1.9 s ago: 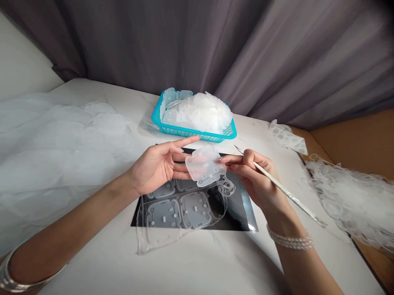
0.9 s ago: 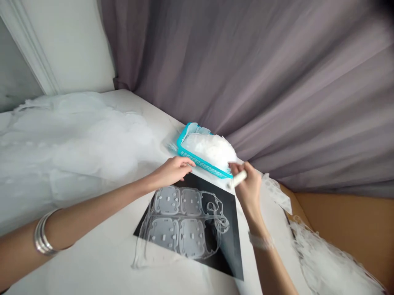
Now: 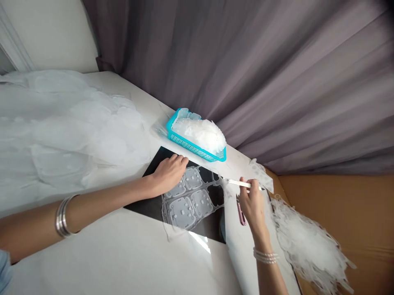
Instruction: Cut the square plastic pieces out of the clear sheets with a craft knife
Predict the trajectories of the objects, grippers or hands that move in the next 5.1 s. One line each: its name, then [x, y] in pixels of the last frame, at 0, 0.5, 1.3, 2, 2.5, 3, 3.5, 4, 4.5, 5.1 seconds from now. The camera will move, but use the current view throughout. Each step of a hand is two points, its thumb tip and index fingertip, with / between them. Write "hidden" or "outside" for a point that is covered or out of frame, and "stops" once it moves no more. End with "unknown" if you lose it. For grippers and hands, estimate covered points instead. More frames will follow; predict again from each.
white craft knife: [244, 184] [208, 187] [191, 204] [271, 202] [240, 217] [223, 191] [223, 190] [232, 195] [237, 196] [231, 205]
square translucent plastic piece: [193, 178] [189, 174] [190, 174] [235, 184] [197, 182] [192, 189] [184, 171] [190, 176] [192, 177] [195, 170]
square translucent plastic piece: [202, 202] hidden hidden [207, 198] stops
square translucent plastic piece: [175, 188] hidden hidden [179, 186] [181, 185] [183, 184] stops
left hand: [184, 170]/[186, 172] [178, 192]/[187, 188] [176, 194]/[184, 189] [175, 195]/[186, 184] [193, 163]/[201, 190] [196, 190]/[195, 193] [188, 163]/[187, 166] [189, 167]/[191, 168] [190, 167]/[192, 169] [184, 154]/[187, 167]
right hand: [240, 177]/[241, 185] [191, 179]/[185, 178] [185, 187]/[179, 177] [253, 183]/[248, 183] [212, 201]/[205, 191] [196, 176]/[212, 183] [215, 176]/[225, 184] [201, 178]/[216, 186] [203, 177]/[219, 186] [206, 176]/[220, 188]

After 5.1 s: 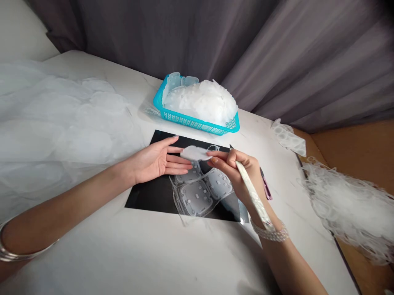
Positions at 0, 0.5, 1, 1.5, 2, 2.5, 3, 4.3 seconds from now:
white craft knife: [252, 192] [250, 179] [252, 176] [254, 174] [265, 153] [242, 144] [258, 208] [227, 234]
clear molded plastic sheet: [202, 184] [202, 184] [202, 184] [202, 184] [202, 184] [202, 184] [202, 176] [200, 176]
square translucent plastic piece: [196, 153] [196, 152] [196, 153] [197, 154] [237, 113] hidden hidden hidden
square translucent plastic piece: [188, 172] [188, 172] [188, 172] [188, 172] [188, 172] [188, 172] [181, 165] [178, 166]
left hand: [181, 135]/[190, 150] [185, 154]/[190, 149] [185, 155]/[190, 150] [184, 155]/[191, 148] [183, 146]/[186, 141] [190, 160]/[198, 157] [193, 203]/[212, 190] [188, 208]/[206, 194]
right hand: [213, 158]/[234, 170] [216, 157]/[232, 167] [221, 152]/[235, 162] [222, 151]/[235, 160] [247, 118]/[260, 134] [242, 135]/[245, 139] [226, 189]/[217, 182] [211, 201]/[202, 184]

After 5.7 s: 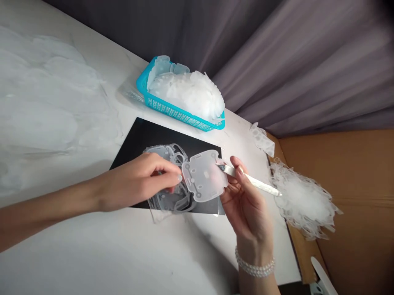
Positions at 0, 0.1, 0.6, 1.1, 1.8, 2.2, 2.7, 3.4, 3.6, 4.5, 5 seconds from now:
white craft knife: [251, 180] [246, 180] [251, 185] [271, 189] [272, 190] [274, 189] [266, 200] [242, 205] [249, 196] [271, 172] [241, 207]
clear molded plastic sheet: [171, 184] [171, 184] [171, 184] [171, 184] [171, 184] [171, 184] [171, 184] [192, 172] [192, 171] [188, 169] [180, 168]
square translucent plastic piece: [205, 175] [202, 174] [200, 173] [198, 172] [198, 171] [184, 130] hidden hidden hidden hidden hidden
square translucent plastic piece: hidden hidden hidden [172, 197] [172, 197] [172, 197] [172, 197] [198, 188] [197, 187] [193, 185] [184, 183]
square translucent plastic piece: [160, 156] [160, 156] [160, 156] [160, 156] [160, 156] [160, 156] [160, 156] [173, 166] [172, 167] [169, 162] [165, 158]
left hand: [181, 173]/[179, 196] [184, 173]/[179, 196] [183, 172]/[177, 190] [185, 170]/[190, 164] [185, 168]/[193, 161] [167, 130]/[173, 124] [164, 91]/[159, 72] [194, 142]/[195, 145] [196, 138]/[202, 135] [171, 211]/[180, 196] [162, 211]/[172, 196]
right hand: [238, 167]/[234, 159] [234, 166]/[231, 159] [233, 173]/[226, 164] [240, 178]/[227, 173] [247, 179]/[234, 173] [255, 176]/[238, 166] [238, 175]/[218, 167] [224, 179]/[236, 189] [233, 170]/[245, 182] [257, 148]/[241, 147] [209, 181]/[204, 173]

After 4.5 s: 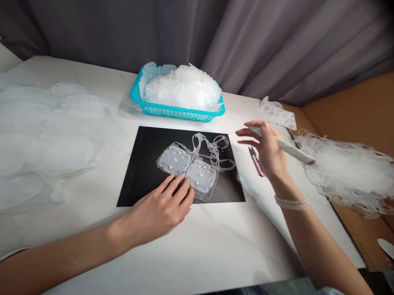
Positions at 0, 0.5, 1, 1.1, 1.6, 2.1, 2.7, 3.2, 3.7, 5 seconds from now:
white craft knife: [283, 145] [254, 189] [223, 223] [224, 225] [216, 237] [217, 242] [219, 229] [221, 230] [204, 242] [235, 164]
clear molded plastic sheet: [192, 162] [185, 162] [186, 159] [186, 159] [186, 159] [187, 159] [187, 159] [187, 159] [188, 158] [190, 184]
square translucent plastic piece: [201, 176] [192, 176] [189, 173] [189, 173] [189, 174] [190, 176] [189, 174] [189, 174] [188, 172] [179, 168]
left hand: [187, 205]/[193, 189] [178, 206]/[184, 191] [178, 210]/[183, 192] [176, 211]/[183, 192] [175, 212]/[182, 193] [176, 212]/[184, 191] [176, 211]/[184, 193] [180, 212]/[185, 191] [179, 213]/[183, 193] [176, 172]/[183, 182]
right hand: [261, 123]/[244, 127] [215, 169]/[211, 163] [192, 197]/[178, 190] [191, 197]/[176, 191] [189, 199]/[176, 191] [199, 207]/[179, 194] [194, 200]/[179, 191] [194, 197]/[182, 191] [190, 203]/[177, 189] [220, 155]/[213, 152]

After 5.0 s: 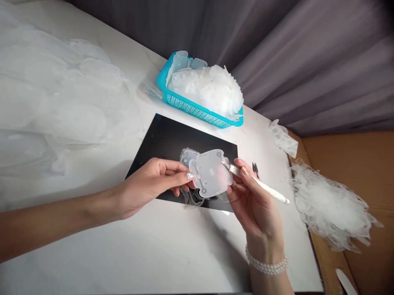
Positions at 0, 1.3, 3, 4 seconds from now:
white craft knife: [256, 181] [275, 194] [300, 206] outside
left hand: [196, 173]/[199, 184] [190, 173]/[188, 165] [183, 87]/[175, 70] unknown
right hand: [241, 168]/[236, 162] [268, 176]/[249, 180] [279, 175]/[255, 176] [356, 242]/[283, 226]

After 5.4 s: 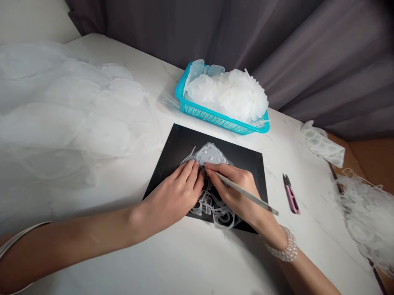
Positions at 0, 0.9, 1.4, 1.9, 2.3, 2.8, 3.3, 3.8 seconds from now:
white craft knife: [243, 192] [233, 204] [264, 184] [345, 182] [306, 178] [303, 181] [351, 181] [310, 175]
clear molded plastic sheet: [209, 193] [207, 194] [214, 192] [206, 179] [204, 195] stops
square translucent plastic piece: [210, 157] [211, 155] [217, 148] [276, 158] [240, 164] [232, 165] [228, 167] [212, 139]
left hand: [193, 191]/[207, 175] [199, 190]/[201, 171] [197, 191]/[202, 171] [192, 178]/[203, 169] [218, 172]/[227, 181] [209, 158]/[213, 170] [211, 162]/[213, 148] [196, 131]/[193, 122]
right hand: [209, 170]/[201, 168] [210, 176]/[202, 172] [237, 156]/[230, 150] [318, 161]/[317, 152] [281, 159]/[278, 151] [275, 166]/[261, 159] [284, 178]/[289, 179] [267, 170]/[258, 170]

